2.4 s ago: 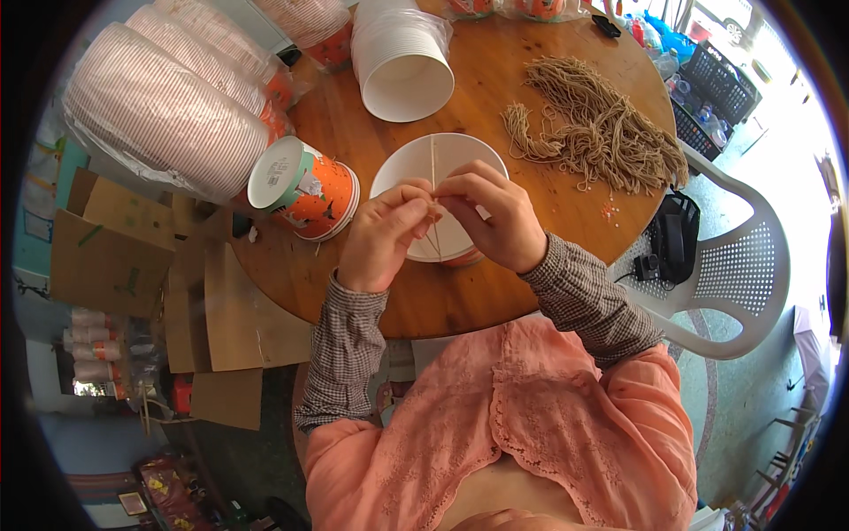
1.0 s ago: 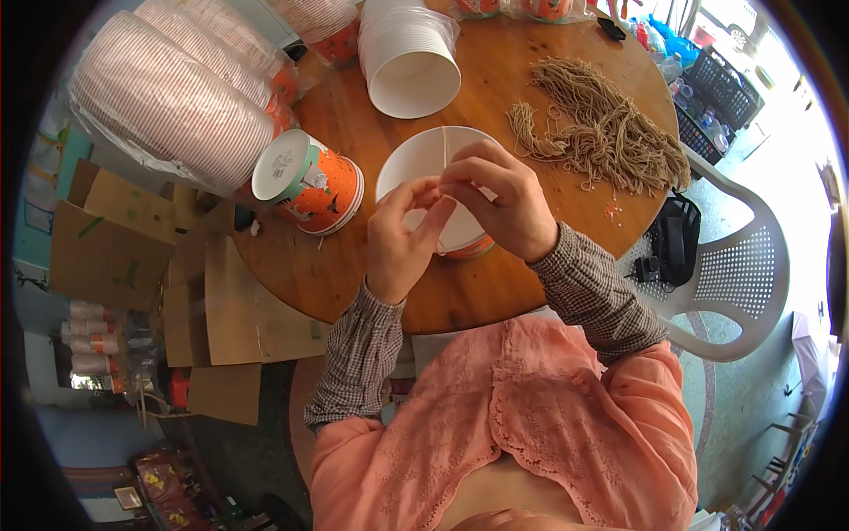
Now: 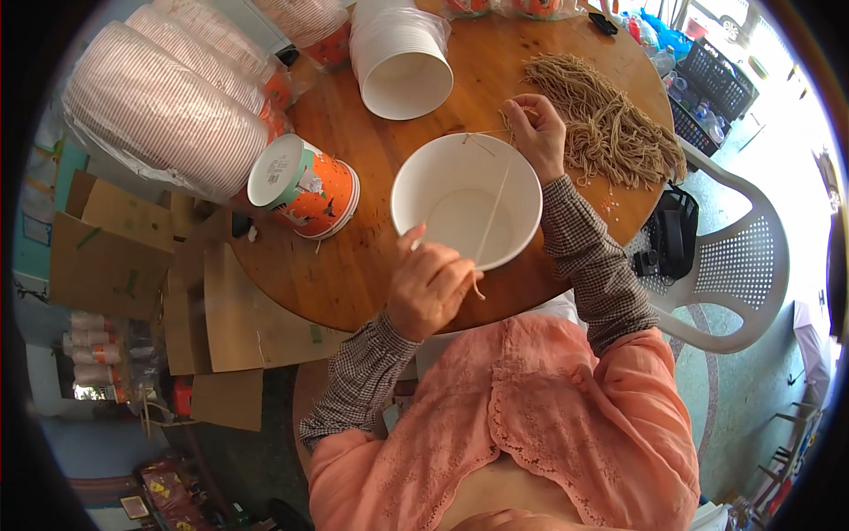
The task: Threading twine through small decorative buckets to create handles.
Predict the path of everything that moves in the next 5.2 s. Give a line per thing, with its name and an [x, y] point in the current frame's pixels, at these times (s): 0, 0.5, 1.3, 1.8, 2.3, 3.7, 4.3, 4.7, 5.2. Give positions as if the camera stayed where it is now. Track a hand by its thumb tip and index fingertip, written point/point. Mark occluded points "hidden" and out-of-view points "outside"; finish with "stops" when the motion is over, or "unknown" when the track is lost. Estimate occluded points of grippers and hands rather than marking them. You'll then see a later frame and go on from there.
orange and green paper bucket: [466, 203] [438, 170] [289, 185] stops
orange and green paper bucket: [406, 82] [406, 82] [406, 82] [406, 82] [401, 84] [430, 125] [414, 131] stops
piece of tan twine: hidden hidden hidden hidden hidden [519, 134] [471, 178] [454, 166] [431, 158]
left hand: [475, 267]/[467, 264] [468, 221]/[451, 199] [271, 235]/[268, 236] [288, 196]/[280, 178] [375, 122]/[361, 117] [401, 175]/[389, 174] [468, 174]/[481, 180] [457, 173]/[458, 170] [430, 164]/[434, 161]
right hand: [513, 103]/[512, 112] [501, 266]/[490, 244] [489, 235]/[483, 225] [458, 124]/[459, 112] [444, 99]/[452, 90] [516, 144]/[520, 145] [483, 196]/[485, 187] [454, 164]/[454, 159] [432, 148]/[433, 139]

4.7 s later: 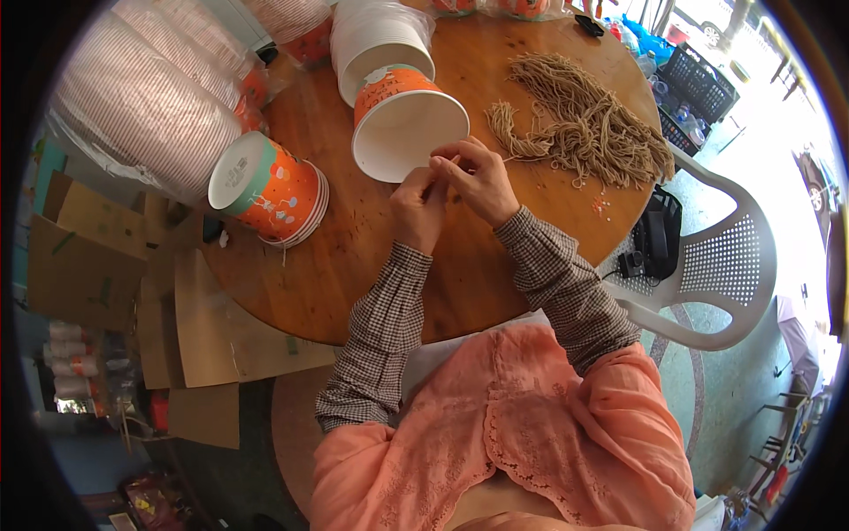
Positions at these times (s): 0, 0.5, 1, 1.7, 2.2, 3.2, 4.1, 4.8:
orange and green paper bucket: [407, 125] [407, 125] [407, 125] [411, 120] [358, 132] [368, 131] [363, 146] [359, 165]
piece of tan twine: [439, 163] [415, 155] [410, 166] [494, 121] [411, 148] [415, 152] [416, 156] [409, 162]
left hand: [443, 171]/[443, 168] [414, 161]/[418, 158] [394, 156]/[406, 173] [446, 175]/[430, 152] [408, 159]/[392, 141] [413, 167]/[393, 143] [413, 162]/[411, 154] [402, 161]/[399, 159]
right hand: [440, 161]/[439, 156] [417, 144]/[417, 135] [421, 159]/[421, 153] [495, 93]/[489, 92] [423, 145]/[420, 144] [421, 150]/[421, 147] [421, 151]/[423, 149] [418, 160]/[417, 149]

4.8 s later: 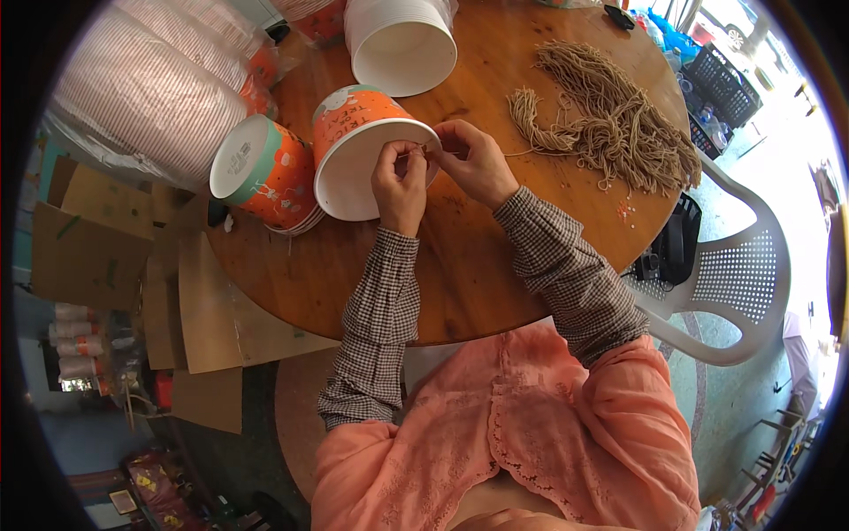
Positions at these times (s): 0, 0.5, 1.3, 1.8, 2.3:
piece of tan twine: [426, 150] [450, 140] [443, 142] [447, 147] [441, 151]
left hand: [418, 148]/[415, 146] [435, 150]/[440, 145] [439, 151]/[438, 144] [445, 153]/[445, 149] [437, 151]/[441, 150]
right hand: [435, 149]/[435, 136] [440, 147]/[439, 134] [451, 140]/[449, 134] [456, 129]/[452, 139] [451, 153]/[442, 140]

